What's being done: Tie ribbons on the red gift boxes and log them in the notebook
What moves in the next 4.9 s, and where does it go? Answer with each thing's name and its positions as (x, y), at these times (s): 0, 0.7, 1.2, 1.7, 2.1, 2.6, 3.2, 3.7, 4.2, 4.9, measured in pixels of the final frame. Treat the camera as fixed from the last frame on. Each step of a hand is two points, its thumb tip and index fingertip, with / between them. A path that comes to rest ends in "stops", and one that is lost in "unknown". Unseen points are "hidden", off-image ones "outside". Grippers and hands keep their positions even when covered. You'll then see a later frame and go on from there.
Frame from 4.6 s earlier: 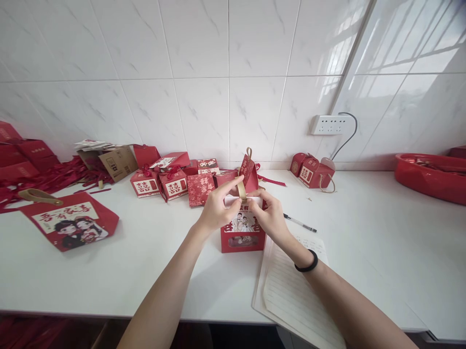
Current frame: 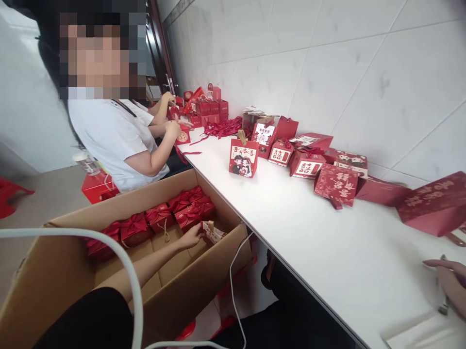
red window gift box with cartoon panel and gold handle: (213, 233) (220, 227) (227, 221) hidden hidden hidden hidden hidden hidden hidden
red floral gift box with gold handle: (437, 206) (437, 206) (437, 206) (437, 206) (437, 206) (438, 196) outside (450, 260) (407, 258) (412, 259)
black and clear pen: hidden (436, 279) (440, 279) outside outside outside outside outside outside outside
lined notebook: (430, 335) (430, 335) (430, 335) (430, 335) outside outside outside hidden hidden hidden

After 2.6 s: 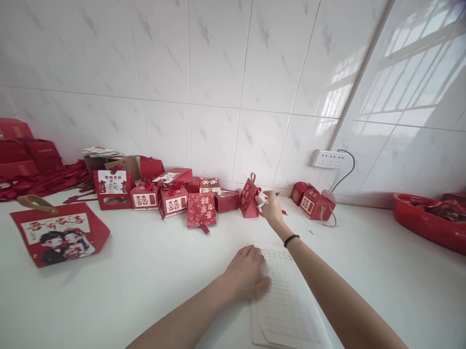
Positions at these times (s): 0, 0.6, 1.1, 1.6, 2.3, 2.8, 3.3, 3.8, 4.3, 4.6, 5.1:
red floral gift box with gold handle: (250, 199) (262, 192) (263, 241) (247, 259) (248, 259) (246, 241) (238, 277) (201, 311) (263, 286) (270, 261) (266, 285)
black and clear pen: (267, 200) (287, 195) (294, 241) (282, 257) (284, 257) (295, 242) hidden hidden hidden hidden hidden
lined notebook: (285, 299) (280, 291) (300, 312) stops
left hand: (268, 281)/(266, 266) (258, 267)/(258, 261) (239, 221)/(240, 216) (250, 226)/(243, 226) (249, 234)/(257, 221) (231, 216)/(229, 202) (231, 214)/(234, 209) (226, 221)/(239, 236) (252, 225)/(253, 225) (256, 234)/(250, 212) (264, 247)/(255, 244)
right hand: (256, 197)/(261, 194) (280, 186)/(281, 189) (285, 228)/(282, 226) (271, 238)/(267, 235) (272, 239)/(268, 235) (294, 234)/(287, 231) (280, 232)/(275, 235) (233, 216)/(232, 220) (258, 195)/(255, 202) (278, 186)/(273, 194) (252, 204)/(252, 208)

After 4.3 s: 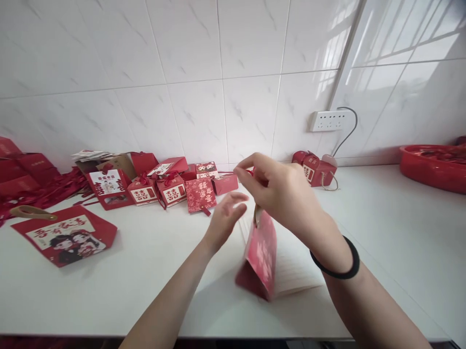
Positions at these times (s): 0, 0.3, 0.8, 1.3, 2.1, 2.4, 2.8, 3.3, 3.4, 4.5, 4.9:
red floral gift box with gold handle: (260, 255) (269, 232) (265, 254) (269, 251) (271, 264) (264, 250) (230, 225) (227, 227) stops
left hand: (243, 201)/(247, 201) (246, 209)/(240, 187) (256, 219)/(248, 218) (258, 221)/(265, 220) (257, 221)/(264, 219) (246, 210)/(248, 196) (220, 199)/(225, 189) (218, 207)/(230, 193) stops
right hand: (241, 168)/(241, 176) (260, 153)/(259, 163) (239, 179)/(239, 183) (243, 175)/(241, 179) (240, 174)/(241, 176) (241, 170)/(247, 169) (235, 202)/(231, 197) (232, 202)/(246, 213) (233, 202)/(247, 213) (230, 201)/(229, 207) (235, 203)/(228, 208)

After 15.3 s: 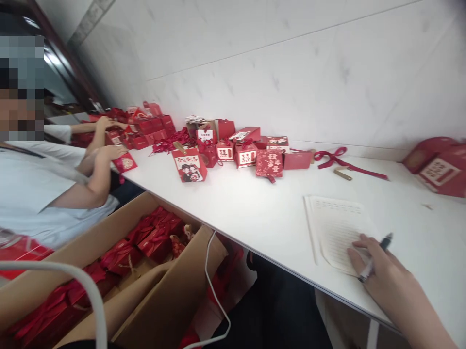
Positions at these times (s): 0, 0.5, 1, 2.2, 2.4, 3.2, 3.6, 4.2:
black and clear pen: (375, 258) (367, 250) (352, 180) (325, 186) (326, 186) (333, 179) (371, 191) (371, 204)
lined notebook: (342, 235) (324, 233) (328, 235) (330, 242) stops
right hand: (349, 250)/(352, 242) (344, 248)/(338, 230) (336, 184)/(341, 196) (310, 202)/(322, 208) (312, 201)/(323, 207) (322, 189)/(331, 198) (368, 190)/(355, 185) (358, 198)/(356, 193)

